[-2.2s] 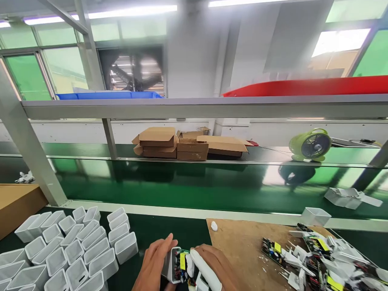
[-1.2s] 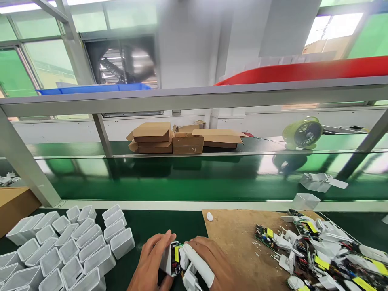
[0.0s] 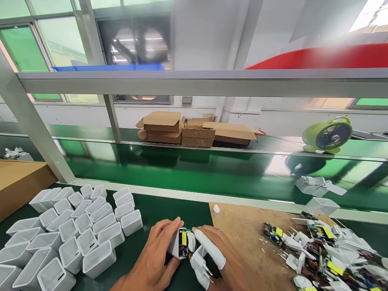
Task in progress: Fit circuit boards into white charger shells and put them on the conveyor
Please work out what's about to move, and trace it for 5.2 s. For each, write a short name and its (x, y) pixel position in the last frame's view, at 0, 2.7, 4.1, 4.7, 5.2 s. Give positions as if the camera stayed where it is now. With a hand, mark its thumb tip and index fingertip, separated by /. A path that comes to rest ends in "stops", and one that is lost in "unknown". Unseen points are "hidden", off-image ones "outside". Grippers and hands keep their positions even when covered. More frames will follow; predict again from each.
white charger shell: (176, 243) (185, 250) (192, 248) (183, 248) (199, 223)
circuit board with white plug: (185, 242) (186, 240) hidden (181, 235) (198, 213)
left hand: (171, 249)/(179, 220) (178, 245)/(186, 225) (184, 256)/(177, 224) (180, 259)/(172, 219) (201, 233)/(192, 199)
right hand: (205, 258)/(193, 231) (203, 264)/(181, 249) (195, 236)/(187, 242) (186, 263)/(185, 249) unknown

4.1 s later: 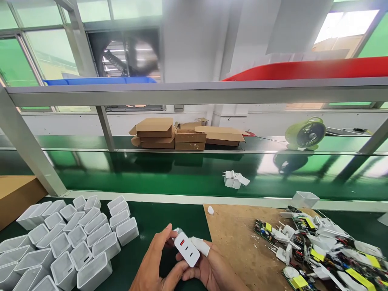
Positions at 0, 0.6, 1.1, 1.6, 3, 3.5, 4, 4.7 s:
white charger shell: (187, 249) (178, 251) (193, 224) stops
circuit board with white plug: hidden (177, 239) (193, 215) stops
circuit board with white plug: hidden hidden hidden hidden hidden hidden (210, 265) (190, 248)
left hand: (180, 258)/(172, 227) (177, 263)/(168, 223) (197, 234)/(187, 201) (169, 209)/(162, 186) unknown
right hand: (190, 237)/(183, 244) (183, 266)/(181, 252) unknown

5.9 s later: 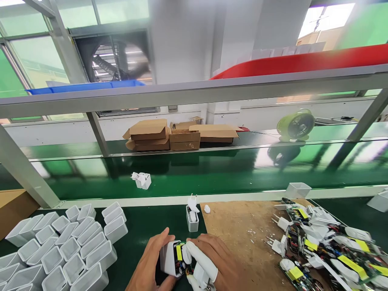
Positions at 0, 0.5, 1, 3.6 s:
white charger shell: (170, 258) (170, 258) (169, 259) (178, 259)
circuit board with white plug: (181, 257) (181, 257) (180, 257) (181, 246)
left hand: (168, 267)/(168, 230) (169, 267)/(167, 231) (169, 270)/(166, 232) (151, 241)/(154, 223)
right hand: (202, 271)/(186, 242) (203, 272)/(186, 244) (204, 271)/(183, 243) (185, 268)/(172, 253)

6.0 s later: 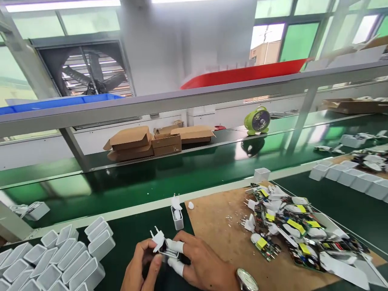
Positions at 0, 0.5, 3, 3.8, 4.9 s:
white charger shell: (166, 251) (167, 255) (174, 214) stops
circuit board with white plug: (162, 243) hidden (173, 206) stops
white charger shell: hidden hidden (150, 269) (147, 257) (149, 255)
circuit board with white plug: hidden hidden (256, 240) (176, 242) (160, 253)
left hand: (161, 260)/(156, 241) (169, 267)/(154, 234) (158, 276)/(156, 272) (156, 270)/(152, 238) (151, 263)/(144, 230)
right hand: (169, 261)/(166, 255) (169, 240)/(164, 254) (284, 264)/(241, 236) (190, 247)/(171, 228) (183, 267)/(163, 240)

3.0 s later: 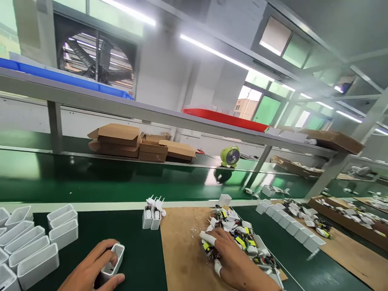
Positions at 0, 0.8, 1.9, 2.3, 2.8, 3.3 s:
white charger shell: (113, 261) (113, 249) (117, 247) (116, 250) (115, 251) (119, 252)
circuit board with white plug: (209, 247) (143, 240) (129, 246) stops
left hand: (120, 268)/(117, 266) (119, 263)/(122, 232) (114, 256)/(118, 222) (115, 258)/(122, 224) (114, 259)/(121, 224) (115, 262)/(124, 227)
right hand: (224, 267)/(199, 242) (154, 246)/(142, 226) (146, 262)/(136, 234) (147, 264)/(134, 235) (146, 262)/(133, 240) (146, 268)/(131, 246)

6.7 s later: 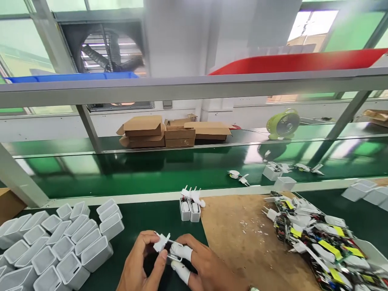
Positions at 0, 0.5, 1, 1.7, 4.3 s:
white charger shell: (195, 213) (195, 213) (195, 213) hidden (201, 222)
circuit board with white plug: (195, 204) (195, 204) (195, 204) hidden (201, 213)
white charger shell: (185, 211) (185, 211) (185, 211) (183, 213) (191, 222)
circuit board with white plug: (185, 202) (185, 202) (185, 202) (183, 204) (191, 213)
white charger shell: (172, 251) (175, 248) (175, 242) (170, 210) (182, 223)
circuit board with white plug: (167, 246) hidden hidden (169, 201) (182, 214)
circuit board with white plug: (303, 168) (303, 168) (303, 168) (303, 168) (253, 177)
left hand: (162, 249)/(159, 241) (176, 268)/(160, 227) (172, 259)/(163, 227) (172, 218)/(167, 197) unknown
right hand: (179, 267)/(167, 258) (179, 243)/(172, 247) (177, 243)/(171, 236) unknown

